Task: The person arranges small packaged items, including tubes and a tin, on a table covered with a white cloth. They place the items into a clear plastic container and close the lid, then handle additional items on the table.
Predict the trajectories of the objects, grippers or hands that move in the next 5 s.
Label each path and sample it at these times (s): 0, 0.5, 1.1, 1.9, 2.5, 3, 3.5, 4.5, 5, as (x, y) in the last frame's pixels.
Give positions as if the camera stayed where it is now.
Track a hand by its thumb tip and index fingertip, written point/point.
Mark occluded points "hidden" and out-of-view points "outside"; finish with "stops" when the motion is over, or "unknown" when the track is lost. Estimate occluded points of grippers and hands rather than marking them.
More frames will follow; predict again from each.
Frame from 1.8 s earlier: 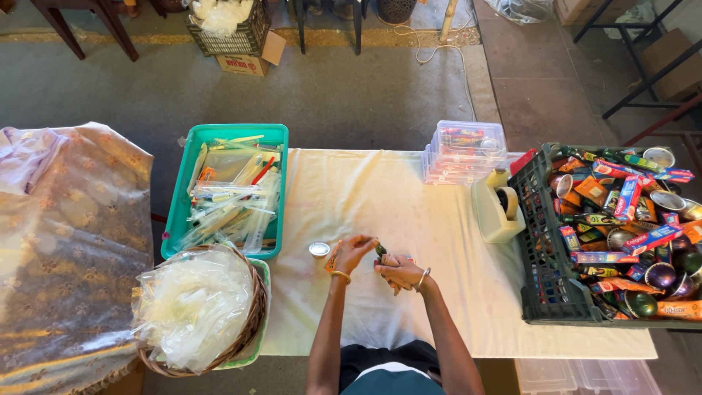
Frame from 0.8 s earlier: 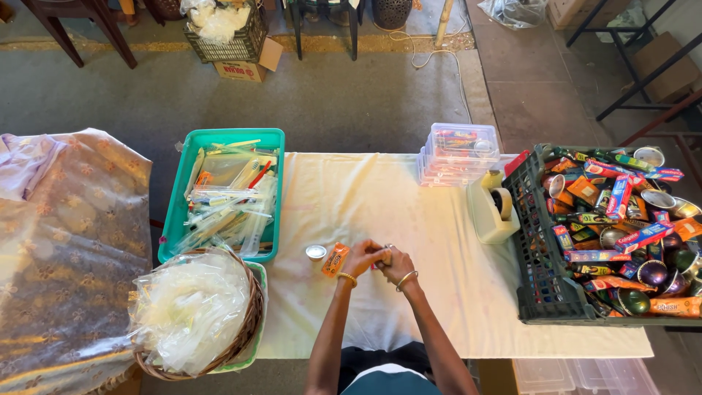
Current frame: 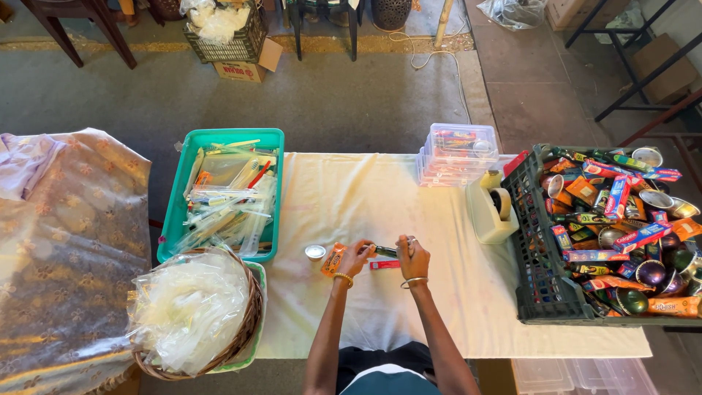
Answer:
small dark green bottle: (385, 251) (383, 253) (381, 258) (371, 253) (322, 235) (314, 238) stops
red and blue toothpaste box: (386, 264) (386, 264) (386, 264) (386, 264) (386, 264) (380, 263) (375, 239) (390, 263) (390, 235)
small brownish wiping cloth: (407, 245) (393, 264) (385, 259) (392, 280) (409, 256) (394, 268) (415, 236) (400, 259) (404, 257)
left hand: (373, 244)/(374, 246) (376, 243)/(378, 240) (385, 248)/(374, 251) (363, 243)/(367, 239) (320, 246)/(314, 239) (358, 251)/(352, 244) (381, 248)/(376, 249) (393, 258)/(388, 265) (389, 246)/(383, 230)
right hand: (401, 235)/(400, 242) (379, 260)/(383, 269) (368, 267)/(375, 258) (377, 254)/(374, 261) (399, 251)/(409, 246) (387, 272)/(390, 261) (410, 244)/(409, 247) (409, 241)/(407, 258) (415, 243)/(401, 242)

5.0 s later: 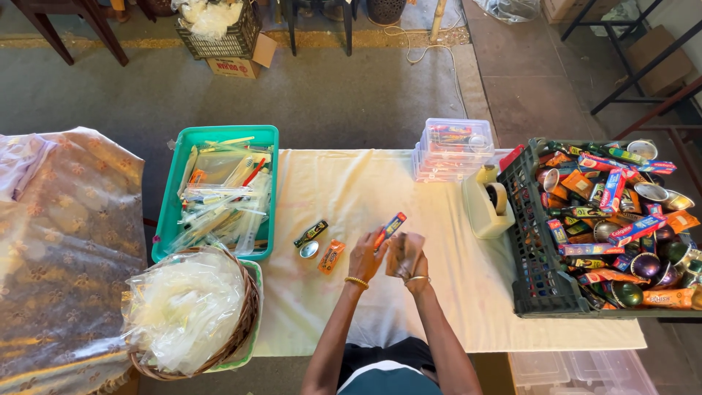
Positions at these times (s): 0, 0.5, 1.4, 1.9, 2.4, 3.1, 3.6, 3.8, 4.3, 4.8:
red and blue toothpaste box: (388, 230) (406, 257) (399, 255) (391, 253) (383, 251) (381, 241) (398, 236) (407, 249) (408, 260) (403, 258)
small brownish wiping cloth: (403, 252) (426, 247) (410, 247) (416, 248) (402, 255) (387, 268) (394, 246) (410, 248) (432, 247) (423, 246)
left hand: (387, 241)/(382, 225) (400, 269)/(398, 260) (393, 252)/(391, 275) (379, 245)/(373, 249) (384, 240)/(380, 245) (382, 248)/(380, 245) (393, 256)/(398, 250) (398, 267)/(397, 260) stops
right hand: (413, 239)/(400, 238) (440, 236)/(425, 235) (415, 235)/(404, 235) (408, 241)/(409, 240) (397, 249)/(396, 248) (385, 247)/(393, 248) (402, 244)/(397, 241) (403, 241)/(419, 239) (436, 234)/(430, 240) (421, 236)/(419, 237)

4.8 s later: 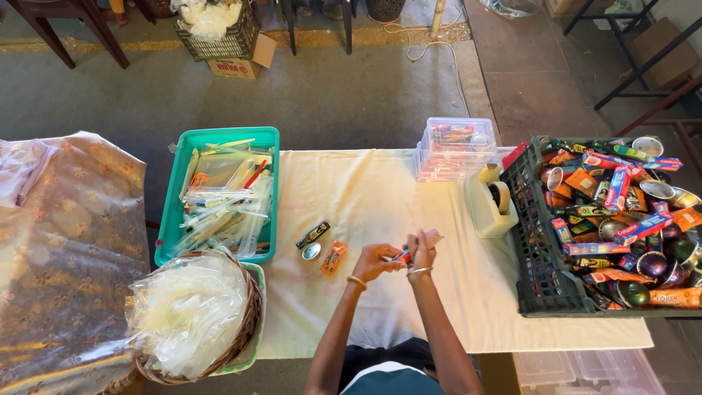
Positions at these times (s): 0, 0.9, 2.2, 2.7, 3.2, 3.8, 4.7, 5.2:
red and blue toothpaste box: (404, 255) (394, 250) (416, 245) (405, 244) (398, 265) (412, 253) (419, 246) (401, 260)
small brownish wiping cloth: (423, 241) (417, 255) (405, 251) (392, 254) (421, 258) (406, 259) (410, 258) (425, 259)
left hand: (401, 263)/(401, 254) (381, 233)/(383, 242) (393, 253)/(398, 265) (389, 258)/(385, 267) (385, 260)/(388, 278) (403, 276)/(398, 275) (401, 265)/(404, 276) (394, 265)/(386, 265)
right hand: (421, 231)/(420, 232) (417, 236)/(410, 245) (412, 236)/(408, 236) (397, 235)/(394, 236) (446, 239)/(427, 246) (419, 239)/(400, 251) (419, 238)/(414, 235) (429, 237)/(422, 241)

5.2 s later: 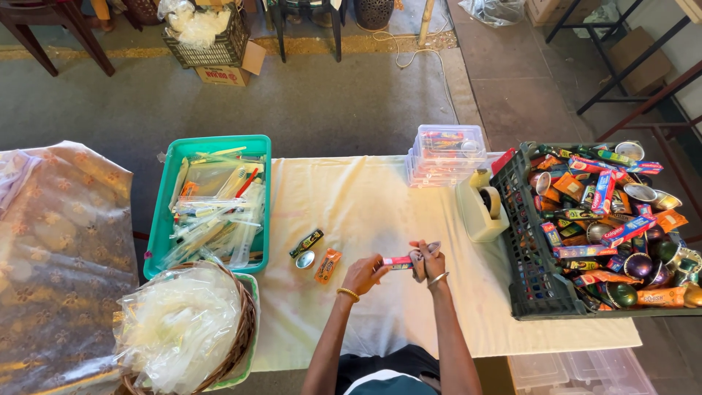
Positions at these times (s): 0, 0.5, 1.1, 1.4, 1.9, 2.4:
red and blue toothpaste box: (396, 262) (405, 256) (412, 243) (389, 256) (378, 256) (378, 258)
small brownish wiping cloth: (420, 261) (395, 264) (397, 260) (394, 270) (389, 264) (397, 266)
left hand: (389, 267)/(381, 268) (394, 271)/(386, 267) (391, 263)/(390, 278) (381, 254)/(376, 234) (369, 248)/(366, 241) (366, 248)/(365, 242)
right hand: (423, 239)/(416, 243) (399, 243)/(398, 248) (402, 242)/(398, 240) (382, 275)/(381, 271) (382, 272)/(389, 258) (380, 269)/(380, 267)

